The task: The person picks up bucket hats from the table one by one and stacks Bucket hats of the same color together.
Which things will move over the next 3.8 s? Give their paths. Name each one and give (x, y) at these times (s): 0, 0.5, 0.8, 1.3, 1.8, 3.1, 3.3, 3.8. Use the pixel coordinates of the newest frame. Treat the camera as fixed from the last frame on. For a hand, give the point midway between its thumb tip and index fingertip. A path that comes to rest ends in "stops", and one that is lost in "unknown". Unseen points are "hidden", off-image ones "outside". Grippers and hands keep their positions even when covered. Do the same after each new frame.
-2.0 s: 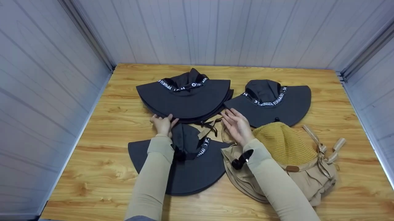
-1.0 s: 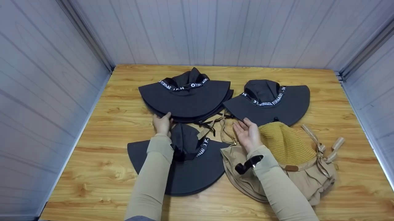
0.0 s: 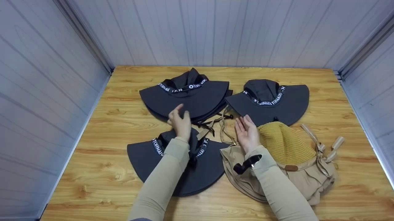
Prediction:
dark gray bucket hat with lettered band: (267, 103) (257, 102) (255, 102) (257, 99) (252, 93) (246, 98) (242, 98) (240, 99)
left hand: (184, 107) (219, 101) (221, 103) (225, 102) (221, 98) (208, 100) (212, 100) (217, 103)
right hand: (244, 116) (237, 115) (234, 115) (234, 119) (244, 116) (254, 111) (251, 112) (247, 113)

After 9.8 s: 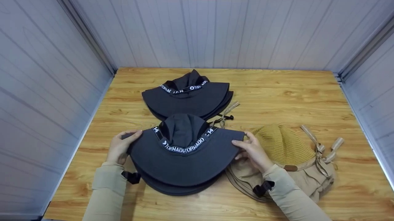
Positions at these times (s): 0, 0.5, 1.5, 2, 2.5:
dark gray bucket hat with lettered band: (185, 150) (179, 154) stops
left hand: (139, 130) (133, 135) stops
right hand: (232, 136) (227, 142) (225, 145) stops

